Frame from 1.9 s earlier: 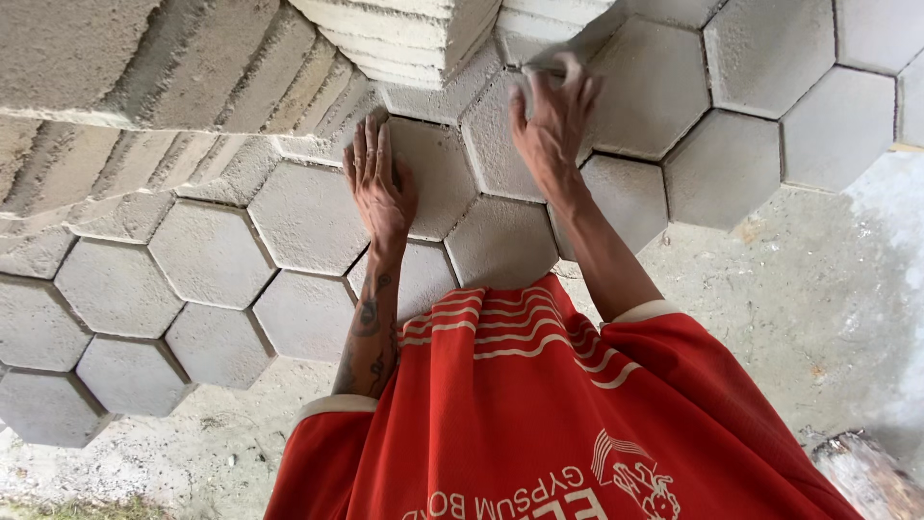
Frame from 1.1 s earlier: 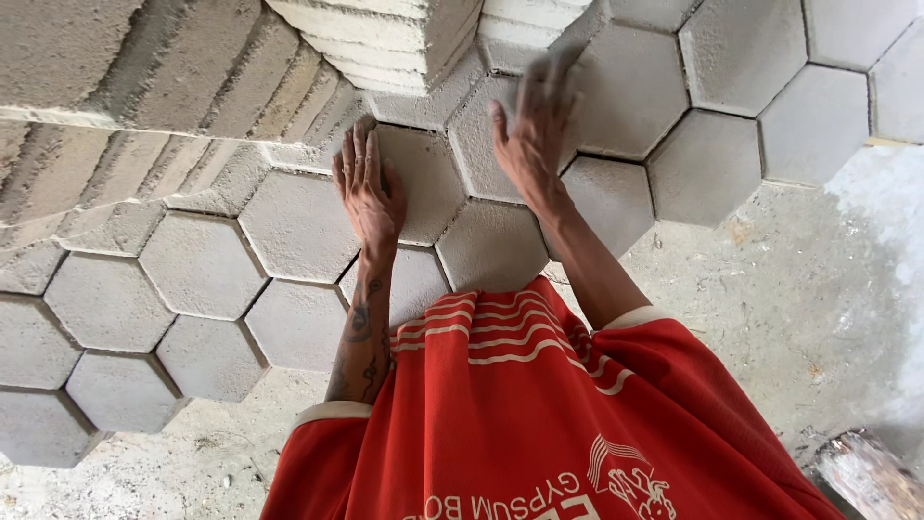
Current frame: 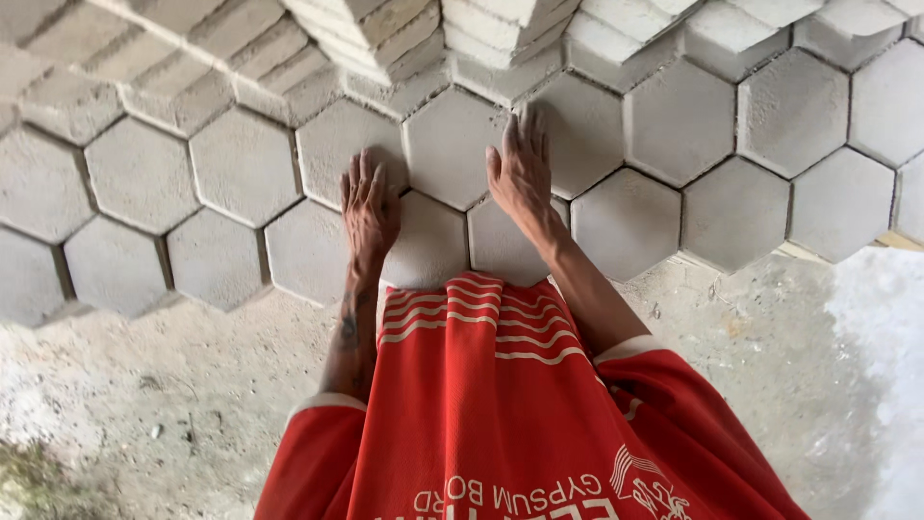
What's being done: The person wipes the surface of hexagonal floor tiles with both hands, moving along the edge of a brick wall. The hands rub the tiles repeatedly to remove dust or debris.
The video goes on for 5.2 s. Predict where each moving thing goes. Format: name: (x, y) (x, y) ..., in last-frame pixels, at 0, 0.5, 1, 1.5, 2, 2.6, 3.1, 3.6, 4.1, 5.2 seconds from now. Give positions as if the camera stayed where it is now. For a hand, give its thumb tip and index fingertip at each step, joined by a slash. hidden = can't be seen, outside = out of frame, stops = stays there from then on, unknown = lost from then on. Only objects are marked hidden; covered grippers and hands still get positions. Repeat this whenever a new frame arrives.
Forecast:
left hand: (396, 193)/(384, 170) (392, 201)/(382, 177) (366, 204)/(367, 181) (377, 163)/(385, 136) (395, 118)/(398, 91) (392, 117)/(397, 95) (390, 122)/(397, 99) (383, 118)/(392, 99) (328, 112)/(329, 89) (324, 107)/(329, 83)
right hand: (490, 157)/(513, 122) (463, 205)/(496, 167) (428, 197)/(478, 177) (431, 199)/(479, 174) (430, 138)/(463, 96) (435, 139)/(485, 102) (436, 150)/(491, 123) (436, 122)/(482, 90) (395, 79)/(453, 55) (417, 102)/(429, 58)

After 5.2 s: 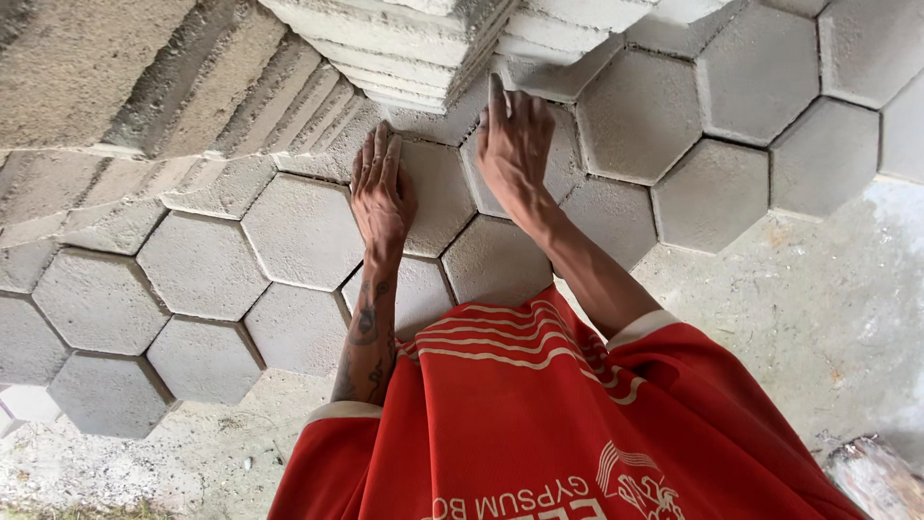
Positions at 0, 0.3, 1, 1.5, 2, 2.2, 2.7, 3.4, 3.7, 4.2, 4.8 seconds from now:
left hand: (399, 168)/(398, 141) (395, 169)/(398, 142) (395, 176)/(399, 147) (394, 172)/(396, 145) (393, 174)/(397, 147) (393, 175)/(397, 146) (393, 174)/(398, 144) (393, 178)/(395, 150) (351, 214)/(347, 192) (316, 249)/(288, 227) (307, 264)/(290, 240)
right hand: (484, 130)/(497, 83) (486, 105)/(500, 59) (483, 112)/(497, 67) (476, 126)/(507, 76) (473, 146)/(484, 113) (486, 142)/(497, 102) (499, 144)/(515, 101) (467, 144)/(495, 98) (407, 195)/(432, 136) (375, 199)/(404, 145) (417, 218)/(440, 173)

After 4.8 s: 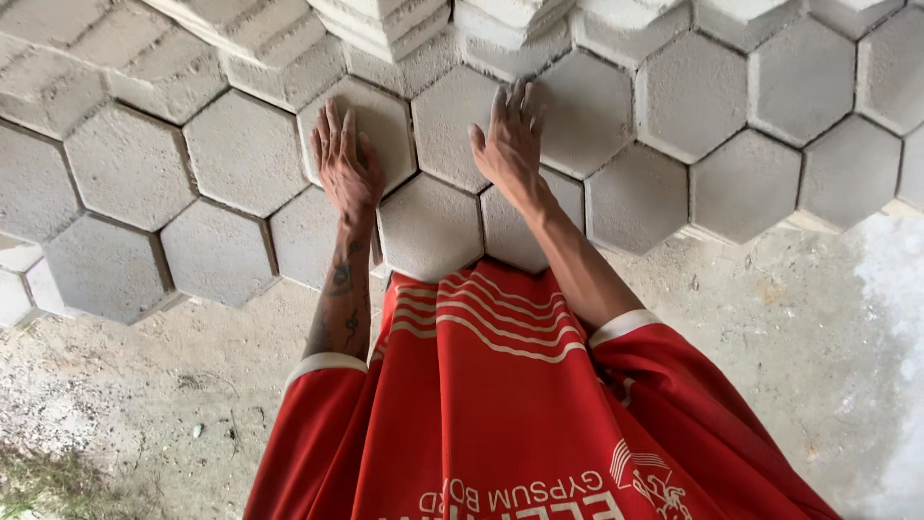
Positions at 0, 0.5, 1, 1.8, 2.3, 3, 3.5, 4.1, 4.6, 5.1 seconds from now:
left hand: (362, 143)/(352, 116) (358, 144)/(342, 115) (361, 146)/(348, 113) (365, 111)/(363, 84) (357, 98)/(356, 72) (350, 98)/(352, 73) (346, 97)/(351, 73) (324, 121)/(306, 85) (331, 122)/(322, 89) (379, 119)/(374, 85)
right hand: (474, 129)/(505, 91) (446, 163)/(491, 131) (446, 163)/(482, 129) (425, 67)/(472, 41) (427, 69)/(432, 27) (449, 66)/(433, 19) (413, 78)/(428, 37) (388, 85)/(408, 48) (446, 84)/(465, 43) (479, 98)/(509, 72)

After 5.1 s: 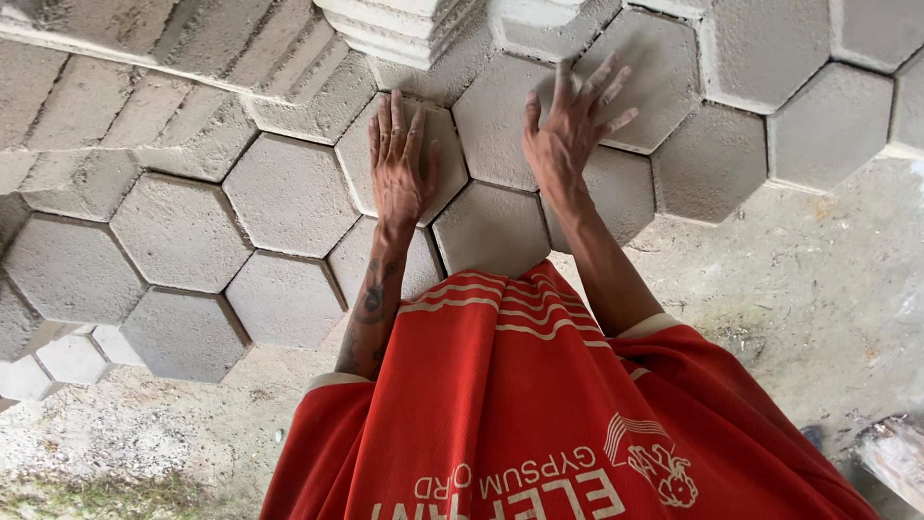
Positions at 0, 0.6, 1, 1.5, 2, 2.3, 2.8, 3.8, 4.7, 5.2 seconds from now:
left hand: (434, 148)/(423, 113) (425, 150)/(414, 114) (363, 175)/(316, 143) (382, 165)/(337, 138) (420, 146)/(383, 111) (394, 159)/(369, 129) (389, 157)/(364, 126) (384, 157)/(365, 126) (470, 184)/(467, 149) (499, 221)/(488, 181)
right hand: (531, 96)/(563, 62) (465, 115)/(496, 62) (418, 112)/(444, 59) (469, 153)/(484, 102) (495, 100)/(511, 57) (466, 98)/(488, 64) (474, 95)/(480, 65) (445, 117)/(456, 110) (505, 191)/(540, 143) (522, 222)/(555, 178)

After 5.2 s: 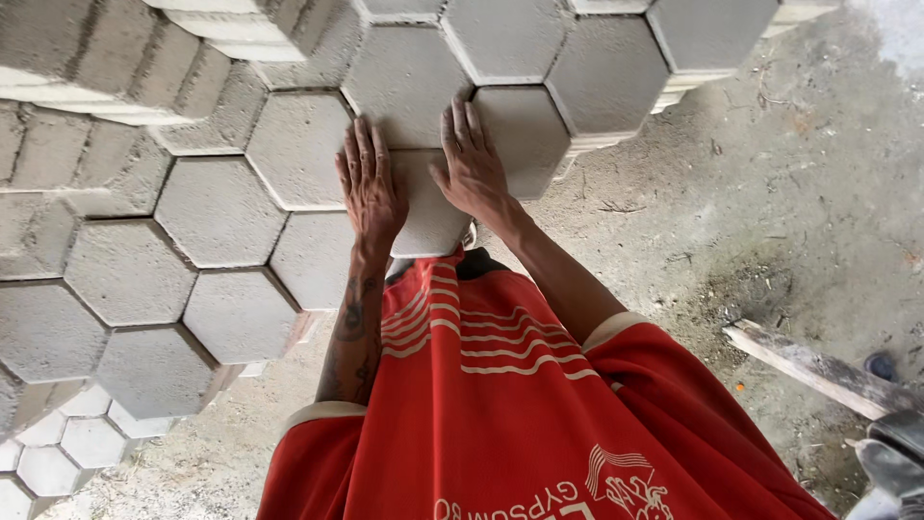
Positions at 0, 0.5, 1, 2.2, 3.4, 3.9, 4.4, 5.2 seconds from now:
left hand: (402, 172)/(377, 133) (435, 197)/(402, 162) (458, 129)/(410, 124) (640, 35)/(626, 49) outside outside outside outside
right hand: (432, 172)/(446, 119) (514, 199)/(513, 169) (631, 48)/outside (668, 39)/outside outside outside outside outside

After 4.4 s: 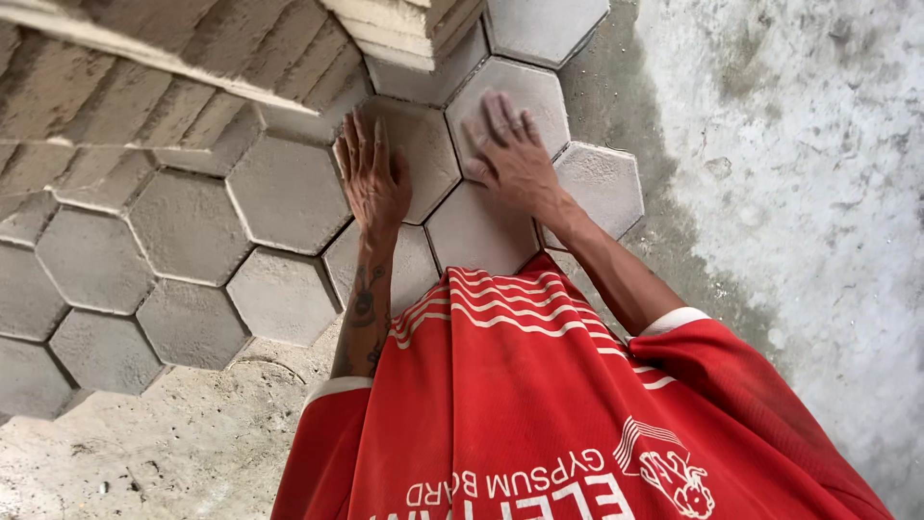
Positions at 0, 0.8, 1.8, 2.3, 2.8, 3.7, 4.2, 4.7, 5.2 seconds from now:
left hand: (399, 154)/(379, 124) (397, 147)/(382, 115) (502, 60)/(506, 21) (504, 67)/(511, 24) (508, 101)/(500, 56) (475, 166)/(461, 126) (460, 160)/(446, 124) (379, 249)/(355, 220) (324, 249)/(308, 222)
right hand: (467, 169)/(466, 118) (525, 110)/(574, 68) outside (517, 25)/outside (539, 141)/(570, 101) (521, 159)/(552, 120) (519, 155)/(551, 116) (523, 160)/(552, 127) (398, 242)/(430, 203)

